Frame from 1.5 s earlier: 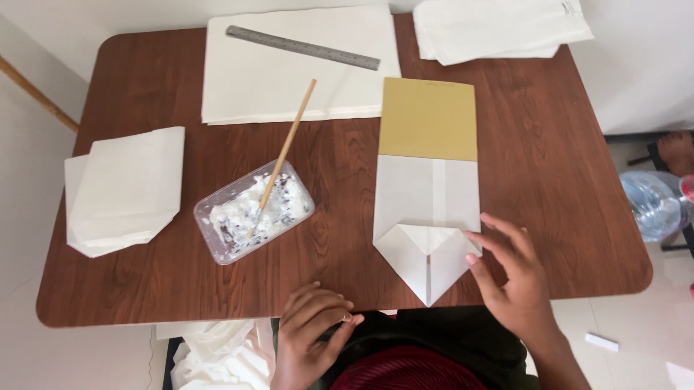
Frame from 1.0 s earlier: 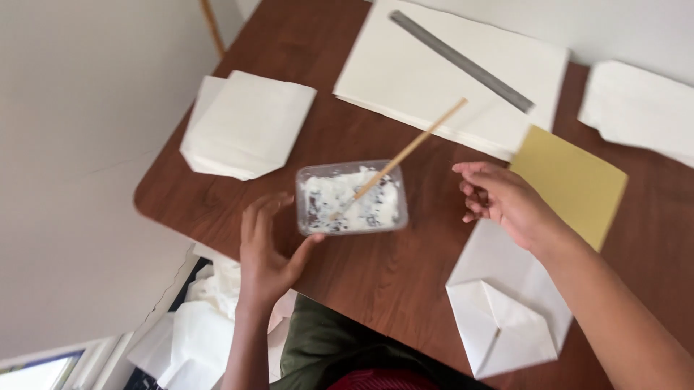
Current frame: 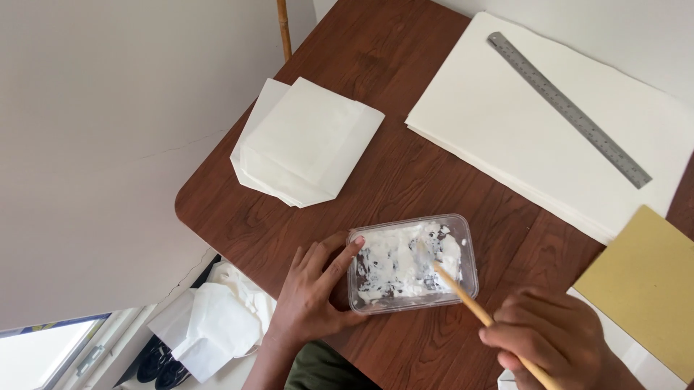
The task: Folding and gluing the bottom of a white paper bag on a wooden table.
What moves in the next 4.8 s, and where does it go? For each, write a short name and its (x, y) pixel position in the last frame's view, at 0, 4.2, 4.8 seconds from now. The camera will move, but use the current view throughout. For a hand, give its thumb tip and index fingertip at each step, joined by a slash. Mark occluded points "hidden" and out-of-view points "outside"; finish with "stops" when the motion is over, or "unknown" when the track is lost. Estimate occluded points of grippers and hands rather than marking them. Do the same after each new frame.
white paper bag: (629, 363) outside (579, 328)
yellow cardboard template: (645, 284) outside (651, 218)
left hand: (377, 310)/(358, 240) outside/(690, 290) (587, 257)/(616, 211)

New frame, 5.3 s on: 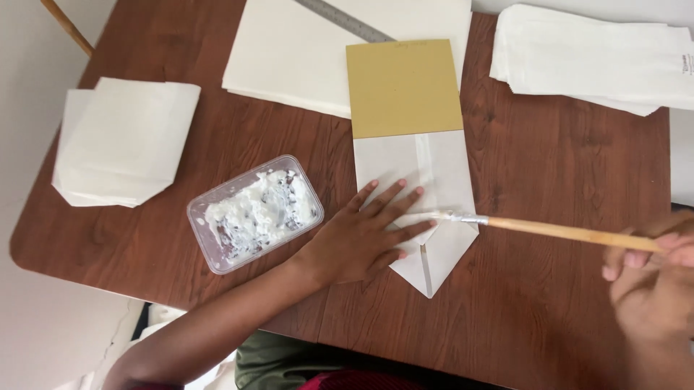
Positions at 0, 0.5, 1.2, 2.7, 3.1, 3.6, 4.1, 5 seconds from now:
wooden-handled glue brush: (569, 234) (546, 317) (523, 329) (522, 328) (555, 296) (549, 320) (528, 322) (510, 324)
left hand: (407, 253)/(433, 220) (405, 248)/(437, 224) (411, 248)/(439, 223) (412, 249)/(440, 222) (415, 249)/(442, 222) (417, 253)/(445, 225) (418, 256)/(446, 225) (414, 241)/(444, 225)
right hand: (682, 249)/(663, 249) (554, 281)/(561, 320) (585, 348)/(551, 341) (569, 342)/(551, 348) (579, 296)/(585, 304) (601, 326)/(573, 328) (561, 342)/(558, 357) (537, 333)/(531, 340)

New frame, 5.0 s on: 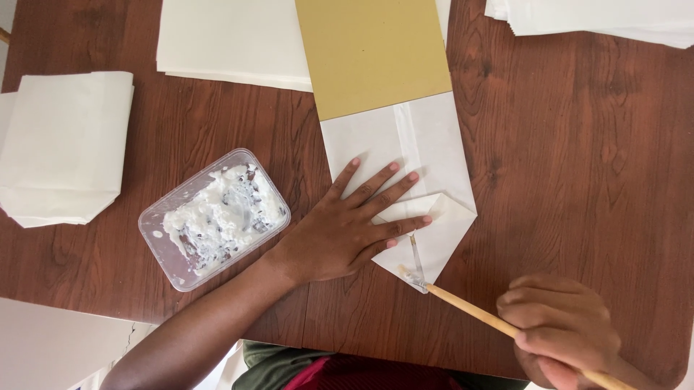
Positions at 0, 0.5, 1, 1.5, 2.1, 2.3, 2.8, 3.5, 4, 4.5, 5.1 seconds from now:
wooden-handled glue brush: (512, 330) (536, 327) (565, 322) (528, 331) (568, 306) (536, 337) (573, 314) (543, 341) (592, 212) (448, 146) (246, 148)
left hand: (399, 239)/(433, 217) (401, 241)/(436, 218) (401, 241)/(435, 219) (400, 240)/(434, 217) (402, 240)/(436, 217) (401, 239)/(435, 218) (403, 242)/(437, 216) (407, 247)/(439, 217) (402, 262)/(432, 226) (383, 327)/(398, 291) (373, 347)/(377, 299)
right hand: (544, 346)/(536, 345) (586, 359)/(546, 335) (566, 321)/(565, 329) (550, 347)/(546, 340) (587, 301)/(592, 297) (560, 336)/(549, 348) (546, 288)/(566, 325) (590, 389)/(543, 348) (624, 232)/(623, 223) (503, 123)/(494, 113) (267, 140)/(277, 120)

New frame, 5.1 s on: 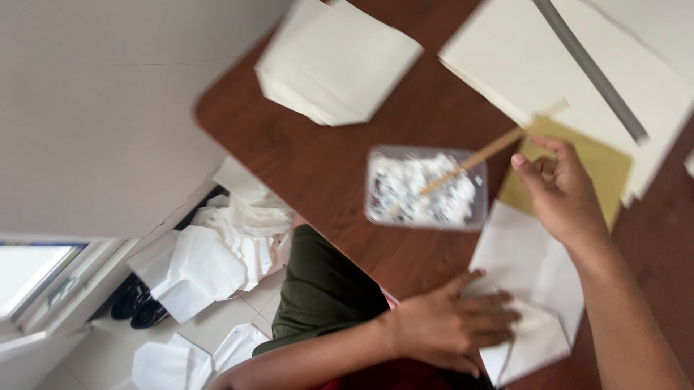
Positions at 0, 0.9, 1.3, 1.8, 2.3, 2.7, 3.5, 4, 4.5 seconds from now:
white paper bag: (523, 290) (491, 287) (488, 290) (485, 290) (490, 293) (490, 293) (490, 292) (491, 289) (490, 287)
yellow cardboard template: (580, 173) (582, 188) (601, 195) (626, 201) (650, 190) stops
left hand: (481, 371)/(507, 333) (491, 357)/(493, 353) (488, 353)/(496, 353) (488, 351)/(493, 352) (506, 356)/(500, 343) (512, 345)/(498, 336) (506, 328)/(498, 323) (512, 326)/(504, 326) (515, 322)/(504, 319)
right hand: (518, 162)/(527, 154) (508, 378)/(526, 375) (516, 376)/(530, 380) (520, 372)/(526, 379) (525, 362)/(531, 369) (521, 357)/(522, 358) (517, 342)/(520, 341) (522, 336)/(522, 342) (520, 328)/(525, 339)

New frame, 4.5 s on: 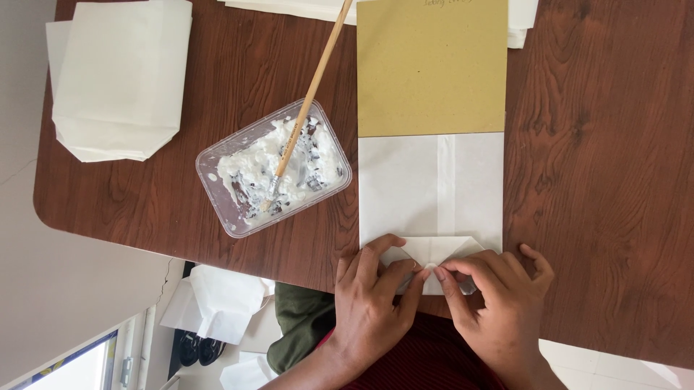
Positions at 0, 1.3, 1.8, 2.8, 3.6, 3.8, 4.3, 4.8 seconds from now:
left hand: (424, 266)/(412, 269) (424, 261)/(412, 265) (424, 257)/(405, 262) (426, 253)/(411, 229) stops
right hand: (440, 265)/(449, 273) (441, 260)/(451, 271) (436, 261)/(454, 261) (461, 284)/(491, 258) (451, 268)/(485, 249) (472, 282)/(511, 269) (399, 287)/(447, 246) (395, 296)/(441, 237)

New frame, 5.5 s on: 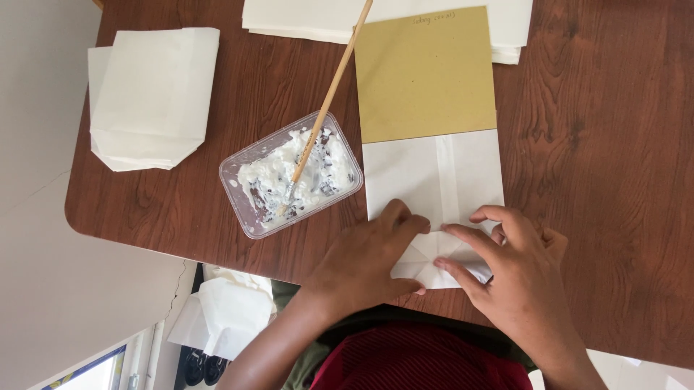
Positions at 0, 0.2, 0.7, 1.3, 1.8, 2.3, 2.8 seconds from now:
white paper bag: (435, 210) (433, 210) (437, 214) (442, 265) (491, 306) (461, 310) hidden
yellow cardboard template: (426, 76) (426, 76) (426, 76) (430, 142) (509, 140) (393, 141) (200, 128)
left hand: (422, 292)/(424, 233) (421, 287)/(423, 236) (429, 315)/(421, 283) (429, 350)/(434, 349) (391, 352)/(385, 280) (360, 270)/(361, 222) (130, 240)/(156, 190)
right hand: (437, 265)/(446, 231) (440, 262)/(449, 237) (451, 301)/(460, 294) (455, 341)/(454, 368) outside outside unknown

